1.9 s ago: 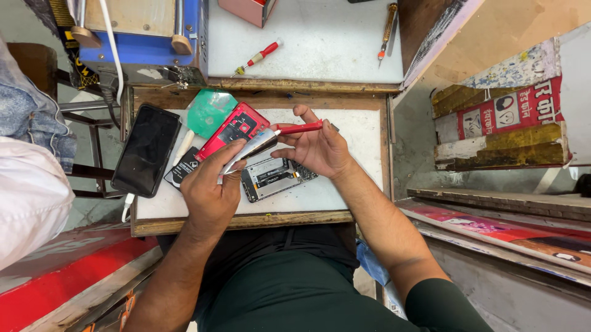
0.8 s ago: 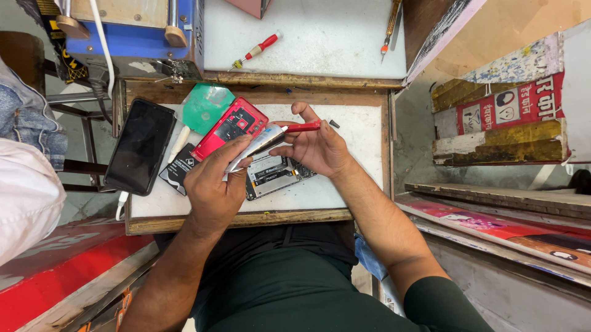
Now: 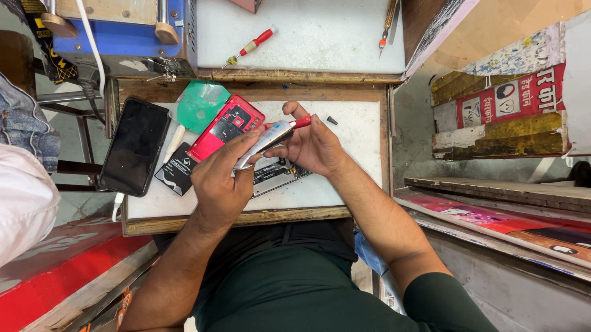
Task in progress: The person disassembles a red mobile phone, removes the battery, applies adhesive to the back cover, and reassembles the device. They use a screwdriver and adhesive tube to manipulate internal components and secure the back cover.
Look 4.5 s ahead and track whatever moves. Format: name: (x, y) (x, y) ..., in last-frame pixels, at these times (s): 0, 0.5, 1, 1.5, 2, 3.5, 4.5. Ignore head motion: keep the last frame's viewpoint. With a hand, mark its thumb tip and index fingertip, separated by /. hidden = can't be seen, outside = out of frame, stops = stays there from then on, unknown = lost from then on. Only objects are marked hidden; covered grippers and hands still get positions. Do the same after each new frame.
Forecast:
adhesive tube: (265, 143) (272, 142) (272, 139) (249, 145) (247, 148) (260, 146) (273, 145)
left hand: (255, 149)/(251, 133) (261, 150)/(257, 133) (260, 150)/(257, 132) (240, 153)/(235, 137) (236, 156)/(231, 140) (249, 154)/(242, 138) (260, 152)/(257, 136)
right hand: (316, 115)/(287, 110) (313, 119)/(286, 112) (311, 124)/(286, 113) (322, 113)/(291, 106) (327, 109)/(293, 102) (322, 114)/(292, 105) (316, 121)/(288, 110)

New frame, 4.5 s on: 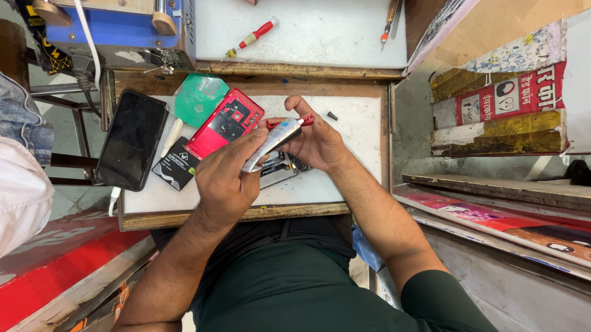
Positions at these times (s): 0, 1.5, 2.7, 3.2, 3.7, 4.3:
adhesive tube: (274, 140) (274, 117) stops
red phone back cover: (225, 122) (229, 125) (207, 108) (220, 141) (246, 163) (258, 167)
red cover end strip: (303, 121) (300, 114) (289, 125) (285, 129) (273, 148) hidden
left hand: (261, 147)/(258, 131) (218, 167)/(204, 122) (207, 130)/(218, 105) (201, 137)/(212, 121) (222, 161)/(245, 147) (253, 166)/(262, 147)
right hand: (318, 116)/(289, 104) (326, 119)/(308, 94) (316, 114)/(287, 106) (304, 110)/(278, 115) (278, 150)/(260, 148) (286, 158)/(256, 153)

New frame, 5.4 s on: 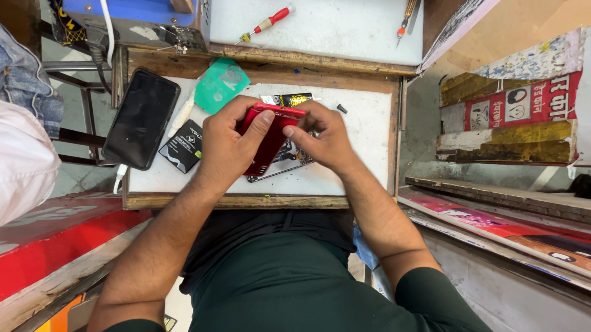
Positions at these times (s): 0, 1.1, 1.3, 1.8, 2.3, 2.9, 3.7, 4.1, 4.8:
red phone back cover: (267, 140) (282, 166) (282, 167) (284, 166) (281, 162) (269, 123) (280, 104) stops
red cover end strip: (280, 110) (284, 152) (285, 155) (287, 150) (283, 143) (267, 89) (287, 87) (290, 82) (284, 84)
left hand: (270, 113)/(267, 110) (269, 159)/(270, 151) (269, 162)/(271, 154) (266, 167)/(269, 153) (261, 156)/(262, 145) (252, 112)/(250, 88) (270, 101)/(272, 82) (277, 92)/(278, 75) (271, 95)/(273, 79)
right hand: (288, 130)/(290, 120) (301, 160)/(306, 137) (300, 161)/(304, 140) (301, 157)/(306, 147) (301, 145)/(300, 141) (284, 91)/(283, 91) (295, 97)/(299, 77) (300, 90)/(305, 71) (297, 91)/(302, 73)

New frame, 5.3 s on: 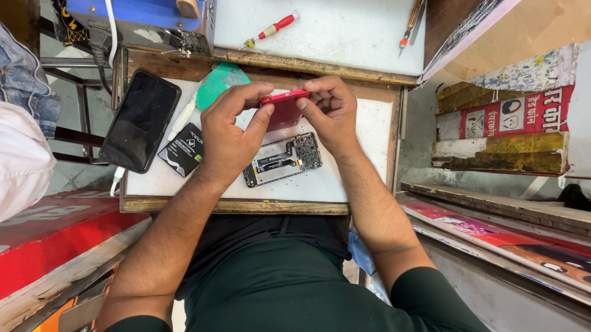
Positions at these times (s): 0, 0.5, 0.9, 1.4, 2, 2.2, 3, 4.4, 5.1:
red phone back cover: (284, 113) (287, 115) (286, 117) (290, 119) (284, 121) (284, 118) (283, 121) (283, 117) (241, 74)
red cover end strip: (285, 96) (290, 101) (289, 104) (297, 104) (290, 101) (288, 97) (280, 104) (284, 96) (271, 131)
left hand: (271, 105)/(268, 88) (275, 110)/(275, 98) (277, 113)/(273, 92) (279, 113)/(282, 102) (273, 111)/(272, 97) (269, 108)/(270, 95) (282, 112)/(272, 100) (271, 127)/(265, 103) (228, 108)/(238, 98)
right hand: (301, 101)/(310, 88) (298, 106)/(314, 92) (298, 107)/(314, 93) (298, 110)/(316, 100) (296, 108)/(313, 93) (294, 105)/(310, 85) (292, 106)/(290, 102) (295, 102)/(295, 95) (292, 108)/(275, 102)

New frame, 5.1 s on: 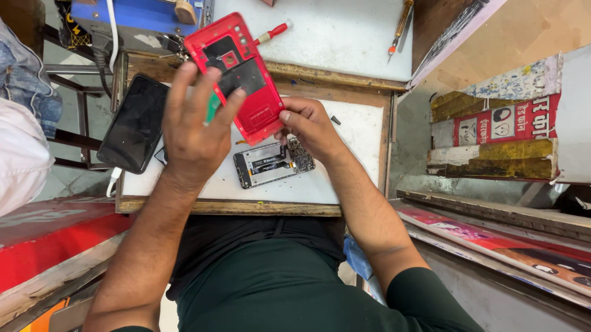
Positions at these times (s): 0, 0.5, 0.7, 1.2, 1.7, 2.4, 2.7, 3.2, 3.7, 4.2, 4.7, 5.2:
red phone back cover: (236, 78) (237, 73) (223, 88) (197, 121) (225, 107) (219, 100) stops
red cover end strip: (265, 133) (260, 129) (245, 142) (191, 163) (188, 142) (184, 112) stops
opened phone chassis: (274, 162) (274, 162) (274, 162) (274, 162) (274, 162) (274, 162) (278, 161) (269, 151) (277, 157) stops
left hand: (223, 110)/(232, 99) (207, 112)/(206, 112) (207, 121)/(203, 101) (177, 132)/(176, 117) (205, 102)/(207, 91) (298, 126)/(301, 95) (260, 170)/(262, 141) (266, 191)/(251, 160) (284, 216)/(280, 183) (280, 217)/(280, 186) (288, 214)/(284, 176) (294, 200)/(286, 162)
right hand: (285, 112)/(269, 106) (278, 114)/(264, 103) (270, 125)/(256, 113) (304, 83)/(304, 84) (347, 56)/(337, 55) (336, 62)/(326, 61) (334, 73)/(330, 74) (316, 127)/(314, 121) (283, 168)/(288, 128) (283, 157)/(288, 128) (287, 149)/(291, 135) (297, 143)/(295, 133)

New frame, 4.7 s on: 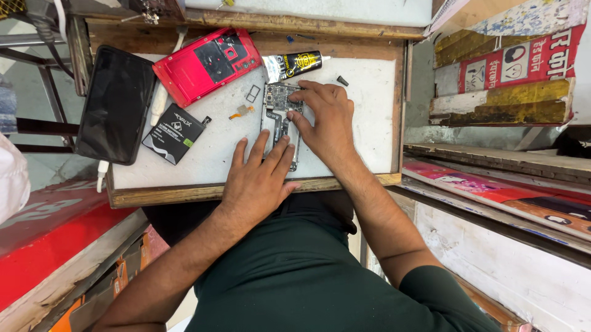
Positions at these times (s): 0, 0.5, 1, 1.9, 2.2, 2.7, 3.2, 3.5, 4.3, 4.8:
left hand: (298, 187)/(291, 147) (303, 172)/(290, 131) (302, 164)/(291, 126) (304, 164)/(292, 127) (305, 163)/(292, 128) (303, 162)/(295, 130) (283, 152)/(280, 137) (295, 192)/(294, 186) (290, 198)/(287, 183) (279, 149)/(269, 134)
right hand: (290, 116)/(293, 100) (302, 109)/(299, 98) (304, 107)/(300, 96) (292, 109)/(292, 87) (304, 103)/(306, 86) (339, 87)/(343, 73) (343, 83)/(348, 69) (334, 86)/(336, 77) (346, 75)/(344, 69) (347, 74)/(344, 68)

